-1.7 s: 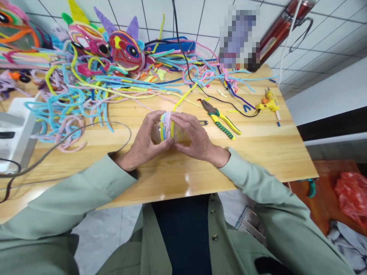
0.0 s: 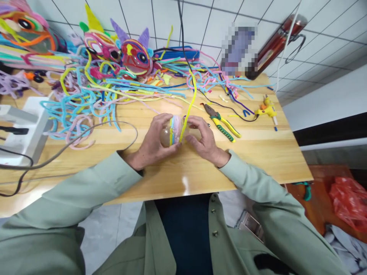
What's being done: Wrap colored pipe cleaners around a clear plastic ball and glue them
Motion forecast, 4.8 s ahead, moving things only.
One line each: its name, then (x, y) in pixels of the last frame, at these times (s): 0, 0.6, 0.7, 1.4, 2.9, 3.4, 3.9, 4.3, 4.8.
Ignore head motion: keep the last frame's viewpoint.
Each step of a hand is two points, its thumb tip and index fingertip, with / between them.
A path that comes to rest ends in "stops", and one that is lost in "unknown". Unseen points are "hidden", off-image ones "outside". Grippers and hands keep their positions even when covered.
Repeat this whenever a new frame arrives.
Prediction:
left hand: (181, 143)/(174, 117) (178, 140)/(169, 113) (175, 138)/(169, 113) (180, 143)/(170, 112) unknown
right hand: (185, 137)/(183, 122) (177, 145)/(178, 123) (177, 145)/(178, 123) (178, 145)/(177, 122) (179, 144)/(175, 127) (184, 141)/(182, 126) (186, 142)/(184, 123) (184, 144)/(182, 124) (186, 143)/(180, 125)

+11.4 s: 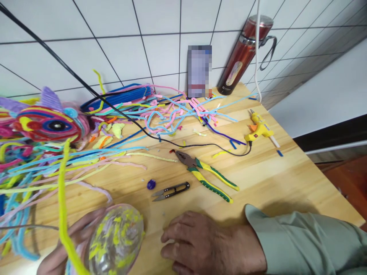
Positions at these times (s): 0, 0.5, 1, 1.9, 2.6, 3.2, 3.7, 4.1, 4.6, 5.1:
clear plastic ball wrapped with pipe cleaners: hidden (113, 248) (112, 260) (112, 271) (109, 262) (101, 271) (103, 259) (105, 254) (104, 264) (103, 266)
right hand: (167, 270)/(164, 255) (166, 258)/(162, 248) (161, 246)/(153, 234) outside/(114, 254) (127, 274)/(116, 244) outside/(109, 254) outside/(118, 233) (124, 273)/(118, 229) outside/(117, 237) outside/(114, 245)

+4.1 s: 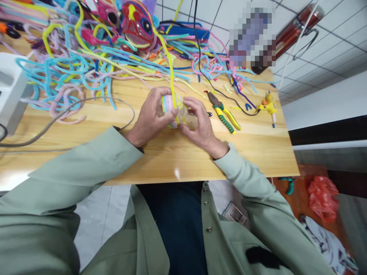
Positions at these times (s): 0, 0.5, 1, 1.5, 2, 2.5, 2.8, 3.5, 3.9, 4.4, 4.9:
clear plastic ball wrapped with pipe cleaners: (173, 110) (174, 111) (173, 112) (171, 112) (173, 113) (174, 115) (173, 114) (175, 116) stops
left hand: (178, 111)/(173, 94) (181, 117)/(179, 96) (180, 116)/(177, 98) (179, 115)/(177, 99) (182, 123)/(181, 96) (182, 122)/(183, 100) (180, 119)/(182, 101) (181, 121)/(183, 102) stops
right hand: (177, 126)/(181, 103) (178, 125)/(182, 103) (177, 127)/(181, 105) (178, 129)/(174, 106) (178, 128)/(174, 107) (179, 127)/(174, 107) (178, 128)/(174, 106) (180, 130)/(177, 109) (180, 132)/(177, 105) (180, 132)/(178, 107) (181, 131)/(177, 108)

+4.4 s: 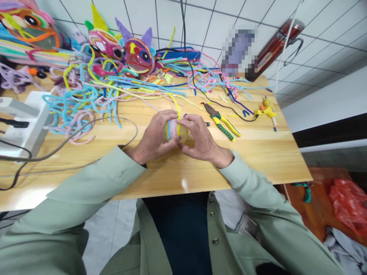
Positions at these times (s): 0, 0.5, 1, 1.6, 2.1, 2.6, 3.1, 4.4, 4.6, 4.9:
left hand: (180, 136)/(180, 118) (179, 135)/(179, 118) (178, 133)/(177, 119) (177, 133)/(175, 116) (178, 131)/(174, 114) (178, 131)/(175, 112) (179, 131)/(176, 115) (182, 136)/(181, 120) stops
right hand: (179, 144)/(175, 122) (180, 143)/(173, 123) (178, 143)/(174, 121) (179, 143)/(172, 124) (179, 143)/(173, 124) (178, 139)/(174, 123) (181, 134)/(181, 122) (182, 125)/(186, 126) (182, 125)/(186, 125) (187, 120)/(188, 115)

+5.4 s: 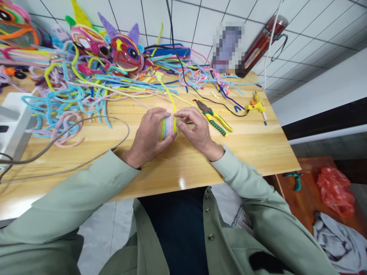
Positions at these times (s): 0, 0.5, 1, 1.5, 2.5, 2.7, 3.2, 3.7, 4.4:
right hand: (176, 121)/(172, 118) (180, 116)/(172, 114) (179, 117)/(174, 117) (178, 118)/(175, 119) (183, 121)/(173, 125) (182, 122)/(172, 126) (180, 123)/(174, 119) stops

